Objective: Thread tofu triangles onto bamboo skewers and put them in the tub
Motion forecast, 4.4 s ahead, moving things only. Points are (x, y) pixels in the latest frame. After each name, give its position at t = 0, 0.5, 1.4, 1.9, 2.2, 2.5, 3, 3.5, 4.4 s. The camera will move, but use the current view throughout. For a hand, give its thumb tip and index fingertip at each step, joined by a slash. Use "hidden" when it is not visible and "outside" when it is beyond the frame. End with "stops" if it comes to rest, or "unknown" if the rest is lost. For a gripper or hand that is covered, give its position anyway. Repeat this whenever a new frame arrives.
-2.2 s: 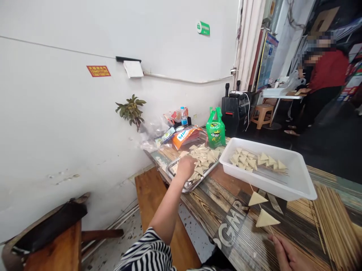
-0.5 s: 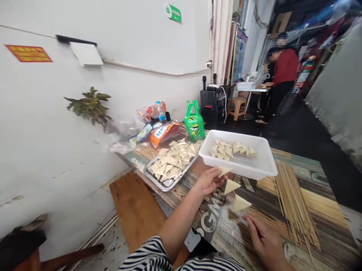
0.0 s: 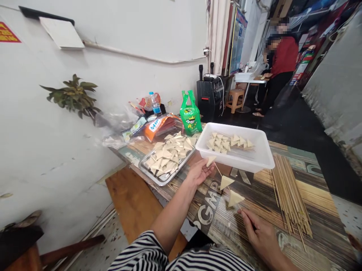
tofu triangle: (211, 160) (212, 161) (211, 162) (213, 163) (215, 164) (217, 166) (218, 167) stops
left hand: (208, 159)/(211, 159) (209, 159)/(211, 160) (208, 158)/(210, 159) (210, 160)/(212, 160) (212, 161)/(214, 161) (213, 162)/(215, 163) (215, 164)/(218, 164) (216, 165)/(219, 165) (210, 158)/(218, 163)
right hand: (244, 217)/(238, 211) (243, 217)/(238, 211) (243, 217)/(237, 211) (243, 217)/(237, 211) (243, 216)/(237, 213) (242, 217)/(237, 212) (242, 216)/(236, 212) (243, 216)/(236, 211) (245, 209)/(239, 209)

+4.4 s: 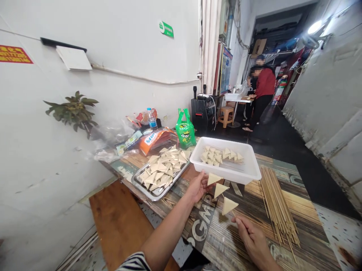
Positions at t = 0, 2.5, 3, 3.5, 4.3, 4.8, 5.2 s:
bamboo skewer: hidden hidden hidden (295, 187) (225, 206) (227, 209) (228, 208)
tofu triangle: hidden hidden hidden (185, 167) (219, 184) (218, 187) (217, 186)
left hand: (204, 171)/(211, 176) (165, 164)/(156, 164) (169, 171)/(167, 168) (181, 165)/(185, 162) (214, 178)/(218, 178) (216, 185)/(214, 176) (216, 183)/(219, 182)

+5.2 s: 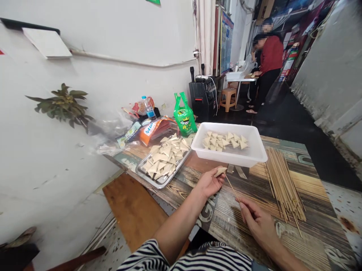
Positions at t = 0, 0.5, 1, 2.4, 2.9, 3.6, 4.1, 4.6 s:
bamboo skewer: (233, 190) (230, 191) (230, 192) (233, 191) (233, 191) (232, 184) (229, 180) (226, 184)
tofu triangle: (221, 171) (217, 168) (217, 169) (225, 175) (226, 175) (227, 172) (231, 182) (228, 185)
left hand: (220, 168)/(223, 166) (216, 166)/(216, 165) (215, 166)/(217, 167) (221, 170)/(225, 170) (223, 171)/(226, 170) (224, 169)/(228, 168) (207, 167)/(208, 165) unknown
right hand: (241, 206)/(235, 201) (239, 207)/(234, 203) (239, 208)/(234, 203) (241, 206)/(235, 202) (240, 204)/(235, 201) (240, 203)/(236, 199) (237, 201)/(234, 197) (235, 200)/(229, 202)

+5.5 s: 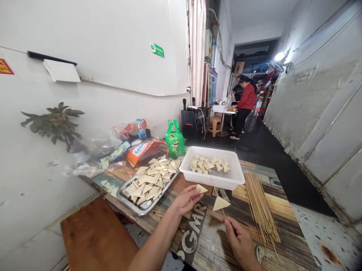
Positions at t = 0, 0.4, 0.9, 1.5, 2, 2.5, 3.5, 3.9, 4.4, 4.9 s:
bamboo skewer: (220, 202) (218, 204) (218, 204) (216, 207) (212, 209) stops
tofu triangle: (220, 203) (218, 206) (218, 206) (217, 208) (214, 212) stops
tofu triangle: (201, 189) (203, 190) (203, 190) (201, 188) (196, 183) (195, 184) (196, 184) (196, 184) (197, 184) (199, 185)
left hand: (199, 189)/(199, 186) (202, 189)/(201, 188) (202, 189)/(200, 188) (200, 186)/(200, 185) (195, 183)/(195, 182) stops
right hand: (226, 222)/(220, 221) (224, 224)/(220, 222) (225, 225)/(219, 223) (223, 225)/(218, 224) (222, 231)/(217, 226) stops

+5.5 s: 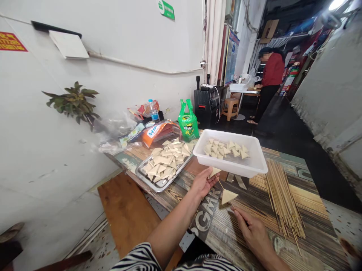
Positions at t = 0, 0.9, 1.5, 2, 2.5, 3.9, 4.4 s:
bamboo skewer: (226, 193) (225, 194) (225, 194) (226, 194) (229, 194) (237, 188) (231, 185)
tofu triangle: (228, 196) (227, 197) (228, 197) (228, 196) (229, 193) (238, 187) (231, 185)
tofu triangle: (214, 171) (213, 172) (215, 174) (217, 175) (225, 181) (231, 175) (225, 174)
left hand: (212, 169)/(214, 169) (210, 168)/(211, 168) (212, 170)/(213, 170) (215, 171)/(216, 171) (221, 177)/(224, 178) (172, 159)/(170, 156) (177, 161)/(176, 154)
right hand: (236, 214)/(230, 209) (236, 216)/(230, 209) (236, 216)/(230, 209) (236, 214)/(230, 208) (236, 212)/(230, 205) (242, 209)/(240, 202) (237, 206)/(235, 198)

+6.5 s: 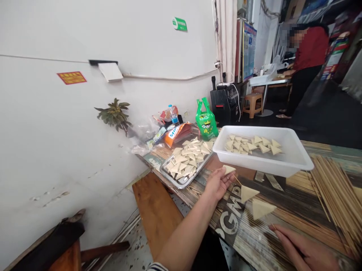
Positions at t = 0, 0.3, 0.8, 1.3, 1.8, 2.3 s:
tofu triangle: (228, 169) (227, 170) (230, 171) (231, 172) (231, 172) (235, 174)
left hand: (225, 167)/(225, 167) (224, 168)/(225, 168) (227, 170)/(228, 170) (228, 170)/(229, 170) (228, 170)/(229, 170) (232, 173)/(233, 174)

